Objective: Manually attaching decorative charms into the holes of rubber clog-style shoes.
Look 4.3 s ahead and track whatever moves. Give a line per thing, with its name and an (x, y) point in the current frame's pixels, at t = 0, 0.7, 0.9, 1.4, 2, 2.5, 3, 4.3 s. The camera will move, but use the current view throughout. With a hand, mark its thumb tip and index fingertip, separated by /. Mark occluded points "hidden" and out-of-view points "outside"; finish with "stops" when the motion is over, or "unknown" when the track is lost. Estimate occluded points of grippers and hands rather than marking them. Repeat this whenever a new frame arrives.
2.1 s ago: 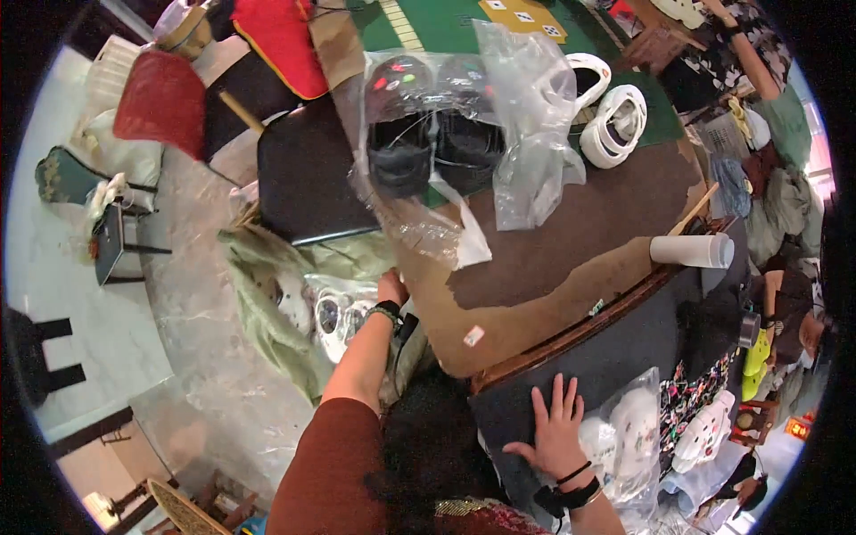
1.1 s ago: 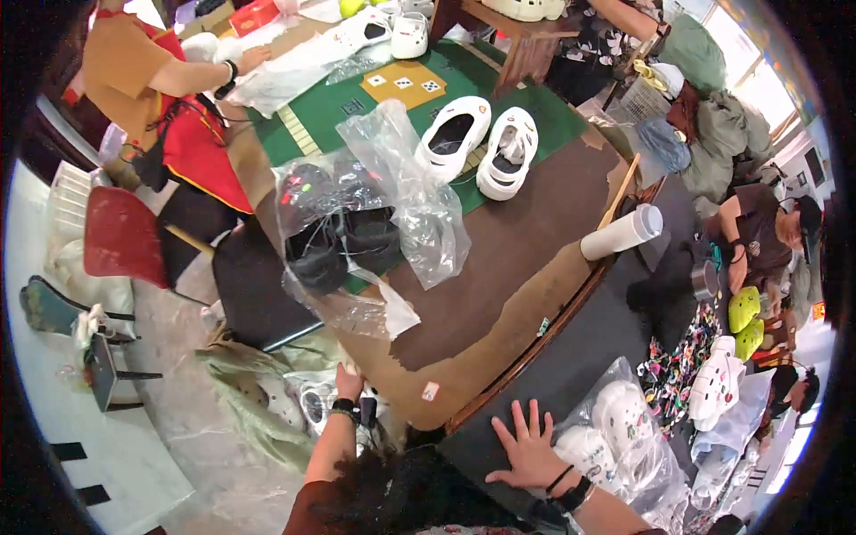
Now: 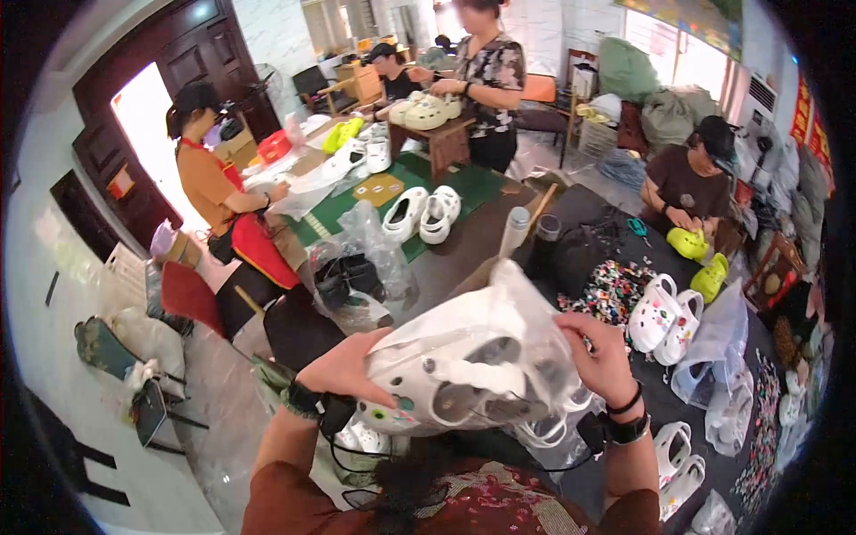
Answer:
white clog with green round charm: (448, 350) (547, 360) (537, 353) (531, 349) (549, 357) (572, 354) (600, 357) (631, 385)
white clog with heart charm: (455, 401) (520, 417) (522, 411) (515, 409) (526, 417) (537, 407) (558, 412) (592, 435)
clear plastic shoe bag: (475, 354) (567, 383) (568, 383) (566, 384) (570, 380) (574, 367) (584, 363) (480, 256)
left hand: (399, 405)/(410, 345) (518, 355)/(540, 330) (517, 344)/(532, 317) (501, 345)/(523, 317) (501, 322)/(518, 298) (519, 342)/(517, 324) (508, 301)/(499, 303) (398, 229)/(397, 236)
right hand: (566, 338)/(559, 322) (577, 399)/(601, 365) (592, 385)/(602, 363) (566, 401)/(575, 382) (587, 399)/(588, 394) (612, 408)/(614, 400) (627, 427)/(632, 414) (655, 449)/(659, 435)

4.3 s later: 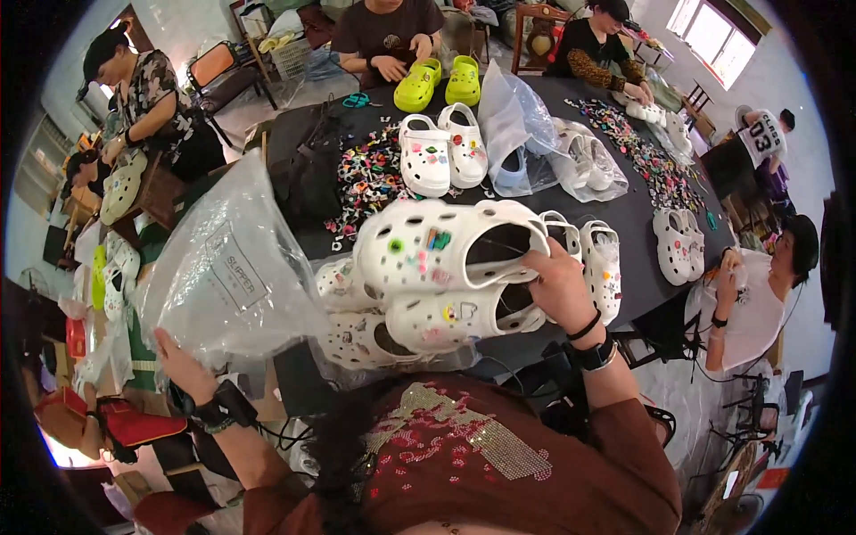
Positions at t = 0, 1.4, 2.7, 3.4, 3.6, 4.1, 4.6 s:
white clog with green round charm: (448, 247) (500, 242) (500, 242) (500, 242) (494, 234) stops
white clog with heart charm: (461, 316) (459, 269) (459, 269) (459, 269) (459, 269) (459, 269) (452, 287)
clear plastic shoe bag: (230, 270) (275, 362) (189, 330) stops
bagged pair of white clogs: (350, 314) (350, 314) (350, 314) (350, 314) (350, 314) (376, 303) (302, 326)
left hand: (156, 329)/(167, 327) (324, 367)/(330, 348) (175, 322)/(168, 317) (332, 331)/(322, 308) (381, 333)/(361, 295) (367, 318)/(378, 307) (252, 333)/(259, 328)
right hand: (535, 274)/(524, 262) (400, 388)/(373, 273) (423, 331)/(425, 316) (528, 258)/(531, 250) (497, 276)/(499, 262) (511, 286)/(518, 270) (495, 302)/(503, 273)

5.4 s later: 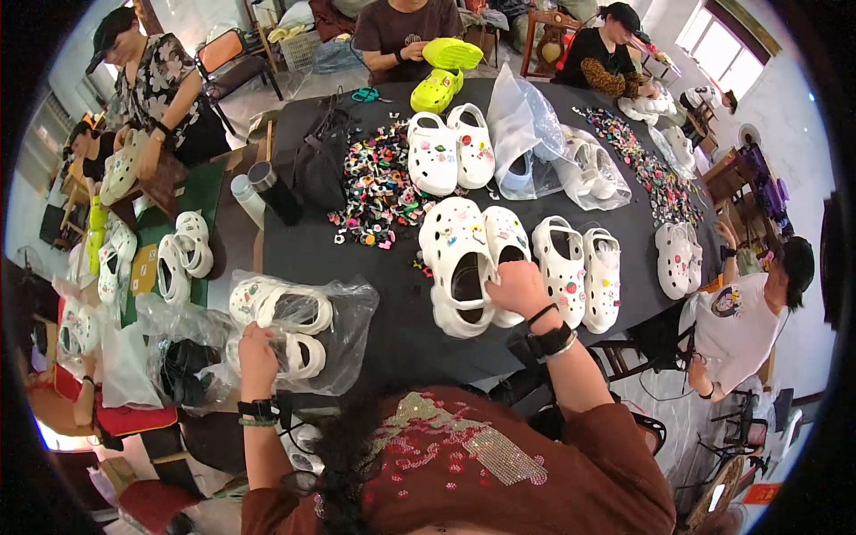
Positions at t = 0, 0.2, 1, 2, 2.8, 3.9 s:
white clog with green round charm: (506, 254) (480, 276) (437, 310) (400, 338) (394, 341) (394, 341)
white clog with heart charm: (456, 262) (431, 261) (374, 296) (361, 299) (358, 299) (354, 292)
bagged pair of white clogs: (292, 332) (271, 331) stops
left hand: (262, 348)/(268, 335) (273, 336)/(273, 317) (398, 332)/(371, 319) (355, 333)/(344, 326) (337, 314)/(331, 306) (373, 304)/(375, 306)
right hand: (491, 285)/(504, 286) (462, 288)/(479, 297) (490, 282)/(493, 268) (457, 339)/(456, 321) (423, 315)/(431, 296) (383, 304)/(383, 297)

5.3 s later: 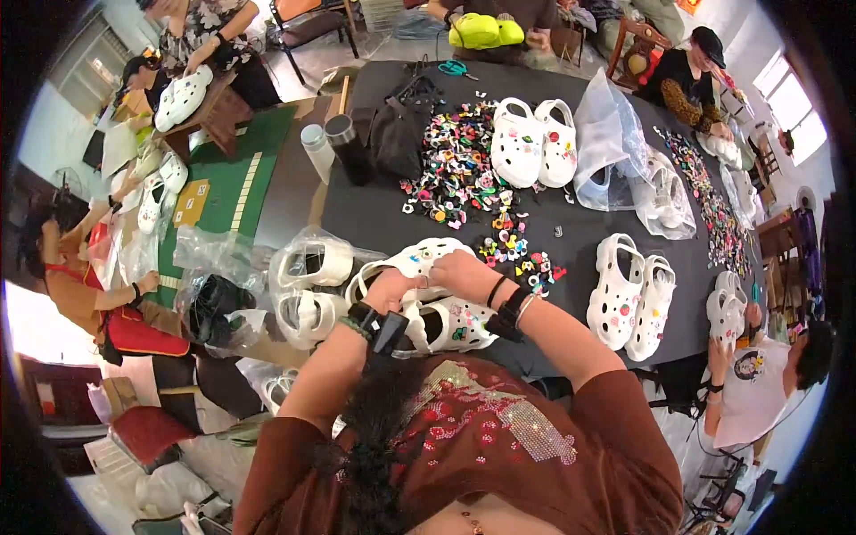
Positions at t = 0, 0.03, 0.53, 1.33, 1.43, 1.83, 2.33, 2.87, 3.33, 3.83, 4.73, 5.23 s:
left hand: (427, 277)/(429, 265) (427, 275)/(429, 261) (424, 280)/(429, 268) (426, 279)/(430, 263) (427, 276)/(432, 256) (427, 281)/(433, 263) (425, 277)/(432, 265) (424, 258)/(438, 256) (416, 263)/(427, 264) (419, 260)/(430, 260) (420, 265)/(433, 264) (402, 259)/(406, 283)
right hand: (440, 284)/(440, 281) (441, 286)/(440, 283) (432, 275)/(438, 274) (442, 289)/(440, 286) (437, 286)/(441, 276) (436, 287)/(435, 272) (460, 285)/(466, 280) (489, 252)/(509, 247) (431, 275)/(436, 256) (429, 266)/(437, 259) (434, 246)/(436, 247) (515, 228)/(519, 229)

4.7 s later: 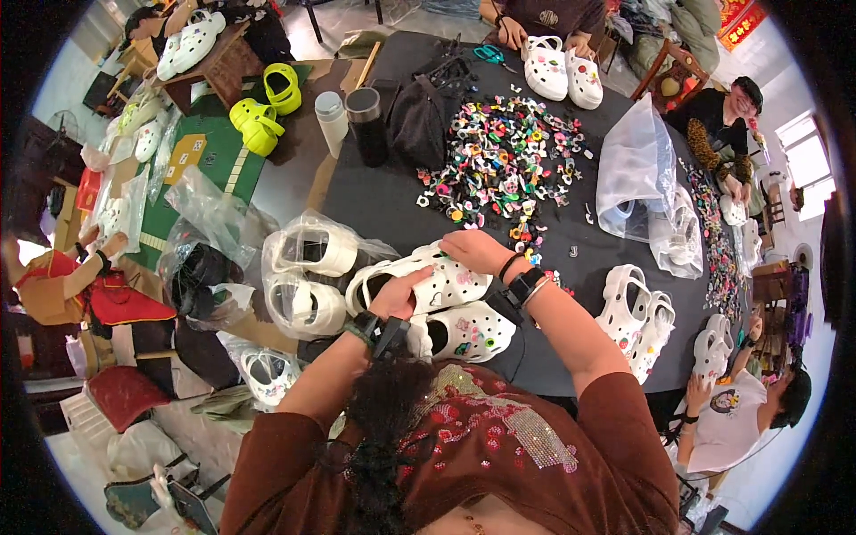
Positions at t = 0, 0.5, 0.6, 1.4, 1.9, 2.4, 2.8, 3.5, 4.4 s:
left hand: (427, 267)/(440, 266) (411, 261)/(409, 284) (407, 276)/(398, 276) (413, 358)/(413, 347) (435, 333)/(441, 322) (454, 329)/(457, 312) (449, 335)/(453, 316) (450, 324)/(454, 315) (450, 329)/(458, 323)
right hand: (444, 249)/(446, 249) (528, 239)/(531, 240) (534, 239)/(539, 246) (533, 293)/(542, 287) (489, 354)/(500, 335) (461, 356)/(471, 334) (458, 356)/(464, 333) (458, 367)/(471, 342) (457, 347)/(466, 340)

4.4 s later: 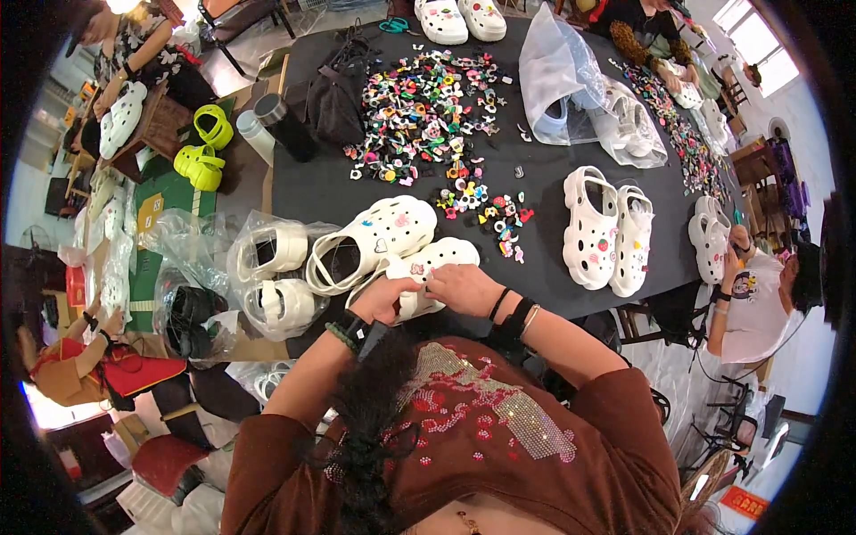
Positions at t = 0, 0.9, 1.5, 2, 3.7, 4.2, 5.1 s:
white clog with green round charm: (425, 277) (425, 278) (422, 284) (417, 284) (401, 278) (458, 121) (467, 93)
white clog with heart charm: (374, 242) (374, 242) (374, 242) (374, 242) (354, 220) (450, 67) (481, 56)
left hand: (419, 283)/(427, 276) (430, 294)/(430, 274) (399, 302)/(396, 296) (371, 302)/(346, 291) (249, 320)/(244, 316) (262, 295)/(246, 285) (267, 274)/(255, 257)
right hand: (429, 298)/(437, 289) (438, 266)/(445, 271) (510, 216)/(516, 224) (522, 230)/(529, 241) (400, 241)/(394, 233) (457, 81)/(455, 78) (578, 157)/(577, 159)

